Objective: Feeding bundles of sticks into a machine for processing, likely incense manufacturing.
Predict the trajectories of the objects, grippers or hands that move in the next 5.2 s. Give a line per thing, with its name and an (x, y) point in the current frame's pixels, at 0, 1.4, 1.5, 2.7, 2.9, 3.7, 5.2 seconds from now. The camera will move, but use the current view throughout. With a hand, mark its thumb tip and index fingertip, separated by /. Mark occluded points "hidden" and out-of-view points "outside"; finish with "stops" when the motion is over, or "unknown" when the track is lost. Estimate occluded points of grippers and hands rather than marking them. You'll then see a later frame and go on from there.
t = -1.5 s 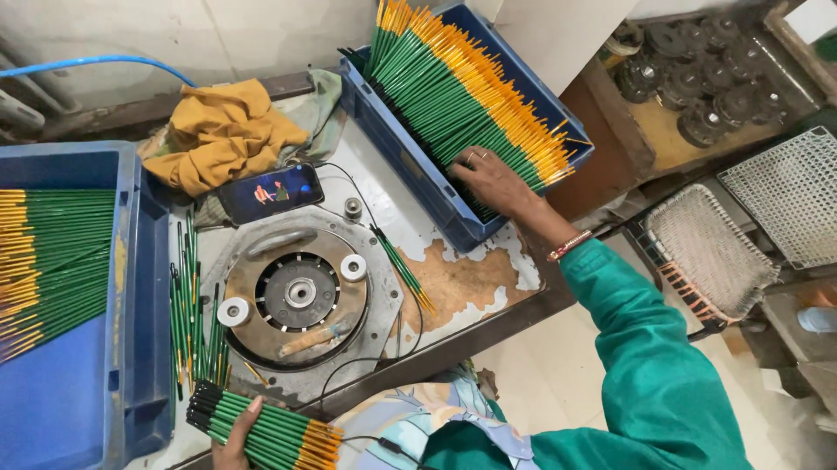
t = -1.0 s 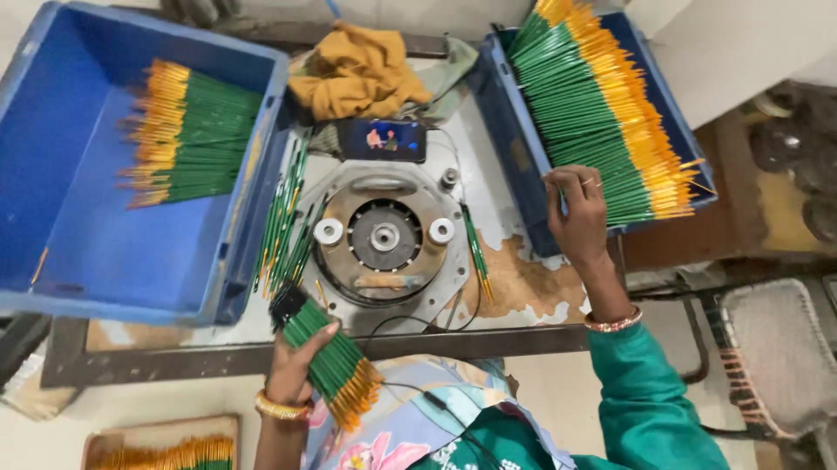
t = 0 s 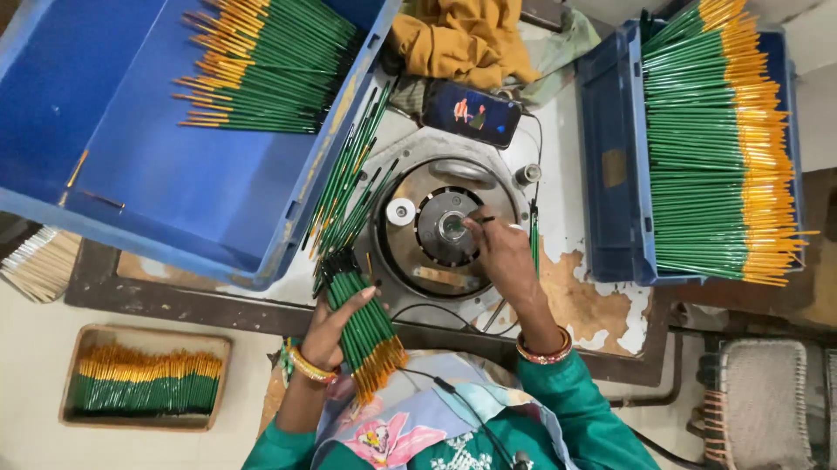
large bundle of green and yellow sticks: (360, 326) (359, 317) (364, 321) (352, 312) (358, 307) (366, 321) (374, 309)
small bunch of green and yellow sticks: (473, 225) (505, 230) (473, 223) (459, 214) (459, 209) (468, 220) (495, 206)
left hand: (370, 290)/(366, 279) (364, 281)/(364, 271) (371, 287)/(368, 275) (365, 287)/(362, 272) (376, 294)/(371, 277) (371, 288)/(369, 276) (388, 277)/(382, 256)
right hand: (469, 223)/(476, 218) (524, 230)/(520, 225) (470, 226)/(476, 216) (463, 224)/(466, 205) (459, 218)/(460, 210) (473, 227)/(478, 210) (482, 201)/(492, 210)

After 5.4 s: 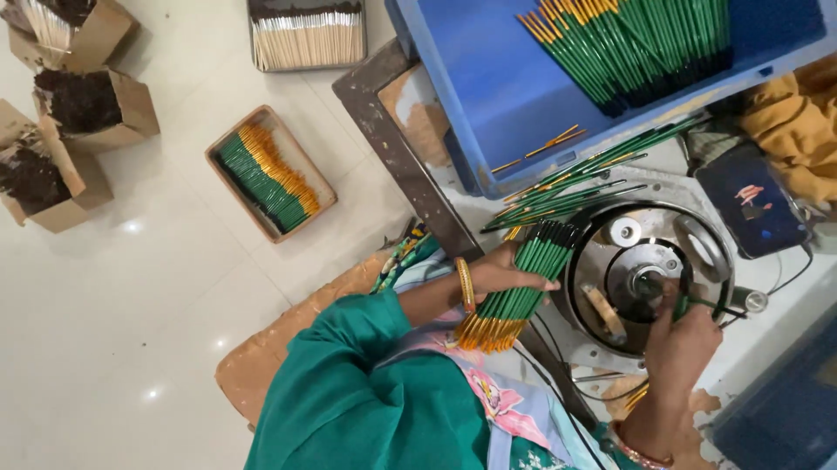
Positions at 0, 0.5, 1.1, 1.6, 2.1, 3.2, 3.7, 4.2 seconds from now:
large bundle of green and yellow sticks: (519, 287) (587, 292) (504, 301) (526, 305) (515, 269) (525, 305) (502, 287) (499, 288)
small bunch of green and yellow sticks: (680, 307) (631, 327) (658, 315) (651, 307) (773, 364) (689, 374) (770, 420) (649, 304)
left hand: (550, 285)/(553, 273) (580, 327)/(596, 282) (537, 303)/(537, 286) (550, 314)/(556, 291) (544, 279)/(543, 262) (548, 329)/(551, 307) (537, 266)/(537, 265) (519, 294)/(522, 282)
right hand: (675, 294)/(682, 305) (630, 320)/(646, 322) (647, 309)/(666, 299) (643, 314)/(664, 294) (735, 339)/(739, 337) (663, 330)/(675, 317) (744, 368)/(746, 368) (637, 313)/(658, 293)

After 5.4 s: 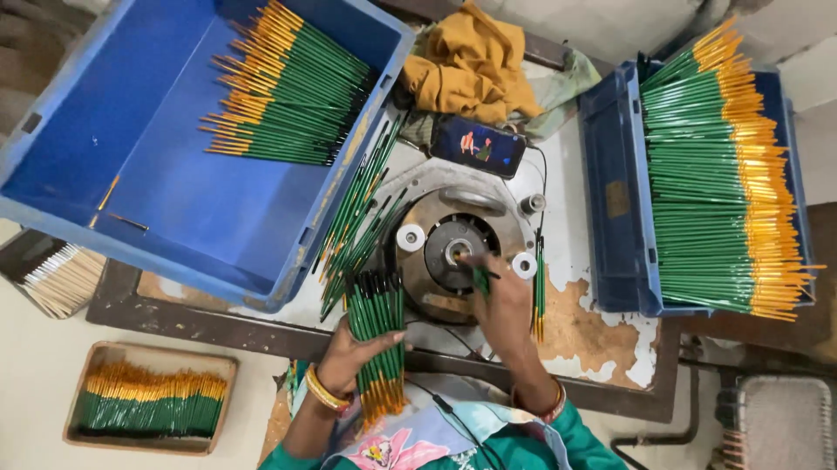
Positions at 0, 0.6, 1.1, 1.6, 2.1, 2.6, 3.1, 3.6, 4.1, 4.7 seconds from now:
large bundle of green and yellow sticks: (378, 342) (399, 336) (358, 343) (394, 328) (367, 332) (378, 350) (376, 335) (368, 339) (373, 334) (368, 347)
small bunch of green and yellow sticks: (480, 275) (483, 313) (472, 260) (443, 321) (477, 251) (496, 272) (548, 292) (475, 251) (522, 296) (478, 262)
left hand: (394, 330)/(391, 312) (422, 347)/(424, 324) (374, 322)/(370, 307) (414, 339)/(411, 307) (381, 313)/(379, 303) (399, 339)/(392, 330) (402, 329)/(400, 317) (383, 327)/(381, 311) (401, 333)/(401, 314) (389, 333)/(384, 317)
right hand: (475, 277)/(469, 258) (462, 332)/(469, 310) (470, 264)/(475, 238) (448, 313)/(450, 293) (479, 266)/(481, 236) (485, 267)/(486, 248) (493, 295)/(498, 279) (473, 266)/(472, 242) (473, 301)/(480, 284) (470, 270)/(470, 250)

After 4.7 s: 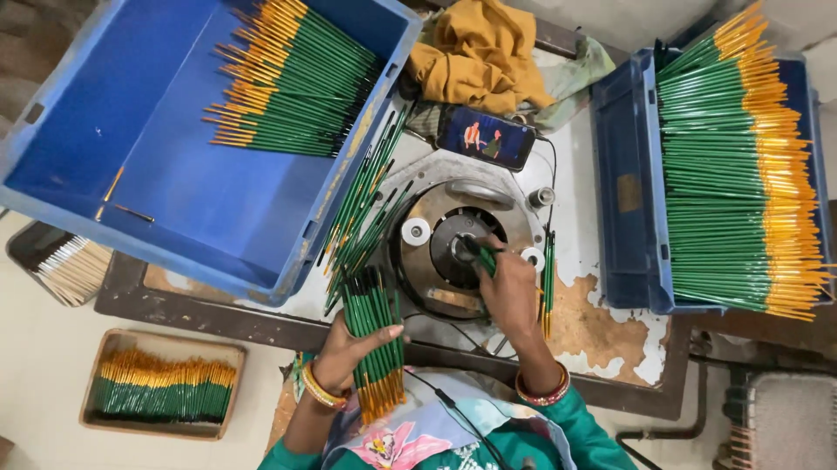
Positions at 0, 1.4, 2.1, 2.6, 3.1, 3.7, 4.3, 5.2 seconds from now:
large bundle of green and yellow sticks: (373, 342) (386, 332) (373, 335) (389, 330) (369, 337) (385, 321) (374, 335) (375, 328)
small bunch of green and yellow sticks: (484, 257) (457, 315) (479, 261) (448, 327) (470, 261) (496, 300) (485, 260) (488, 258)
left hand: (394, 328)/(389, 312) (410, 338)/(406, 315) (394, 326)/(390, 309) (415, 343)/(409, 310) (384, 326)/(379, 307) (408, 333)/(406, 306) (396, 330)/(391, 314) (396, 319)/(394, 307)
right hand: (476, 266)/(475, 245) (450, 318)/(455, 300) (474, 265)/(476, 240) (447, 323)/(451, 306) (473, 267)/(476, 237) (462, 304)/(468, 290) (480, 271)/(482, 246) (494, 272)/(495, 245)

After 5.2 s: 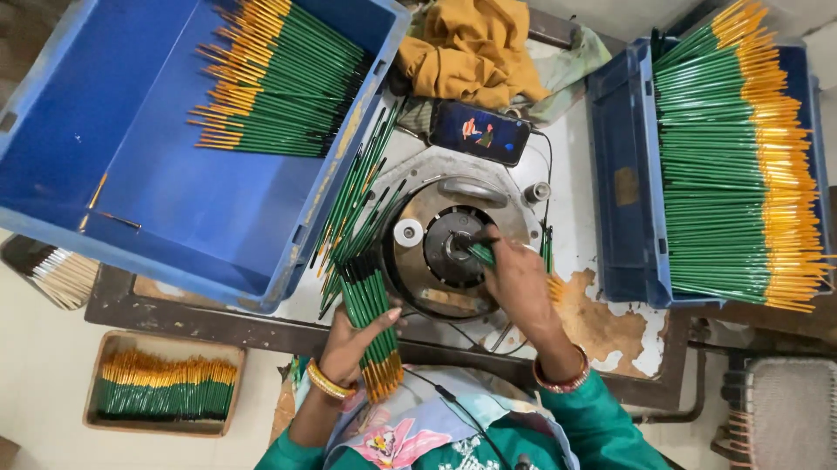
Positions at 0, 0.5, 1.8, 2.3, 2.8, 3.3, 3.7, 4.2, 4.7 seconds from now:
large bundle of green and yellow sticks: (371, 326) (369, 335) (391, 336) (379, 330) (373, 331) (376, 342) (400, 350) (374, 334) (339, 303)
small bunch of green and yellow sticks: (483, 253) (500, 279) (440, 328) (505, 319) (485, 264) (500, 294) (493, 293) (480, 323) (685, 212)
left hand: (393, 316)/(391, 305) (393, 329)/(386, 312) (422, 346)/(418, 317) (400, 324)/(401, 311) (392, 324)/(384, 304) (397, 335)/(391, 311) (422, 346)/(415, 323) (393, 326)/(384, 298) (357, 308)/(352, 278)
right hand: (489, 266)/(490, 240) (470, 274)/(471, 256) (429, 331)/(433, 302) (466, 325)/(479, 312) (488, 274)/(492, 246) (478, 284)/(490, 266) (457, 288)/(470, 292) (460, 310)/(451, 301) (687, 220)/(691, 204)

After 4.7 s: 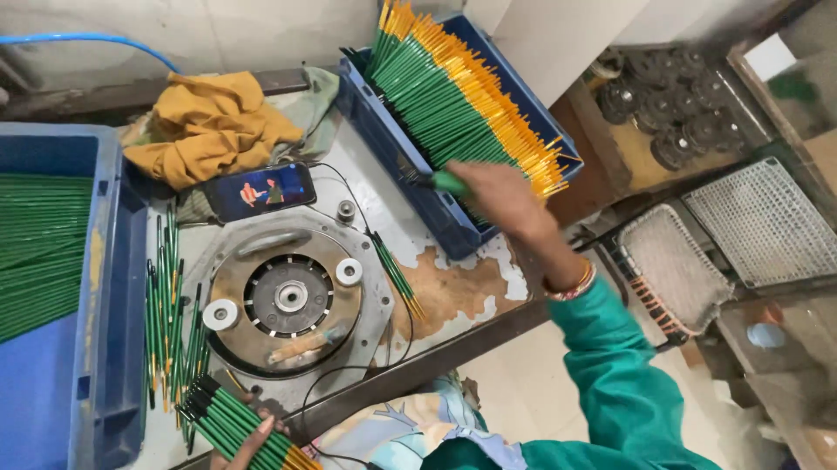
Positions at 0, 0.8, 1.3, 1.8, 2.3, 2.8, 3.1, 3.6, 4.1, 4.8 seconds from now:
large bundle of green and yellow sticks: (246, 431) (256, 425) (260, 434) (271, 440) (257, 450) (261, 450) (266, 448) (271, 440) (269, 456) (271, 422)
few green and yellow sticks: hidden hidden hidden (377, 279) (353, 301) (306, 304) (335, 317) (358, 302) (309, 314) (305, 362)
left hand: (266, 424)/(249, 398) (268, 411)/(256, 392) (265, 415)/(260, 399) (296, 417)/(289, 407) (265, 433)/(262, 411) (275, 433)/(270, 420) (294, 438)/(284, 417) (299, 424)/(291, 406) (275, 433)/(272, 420) (299, 415)/(282, 392)
right hand: (456, 189)/(451, 176) (446, 161)/(430, 138) (462, 155)/(446, 142) (357, 292)/(346, 274) (353, 285)/(350, 286) (297, 311)/(295, 306) (322, 353)/(312, 342) (348, 309)/(345, 307) (308, 320)/(301, 310) (313, 363)/(311, 345)

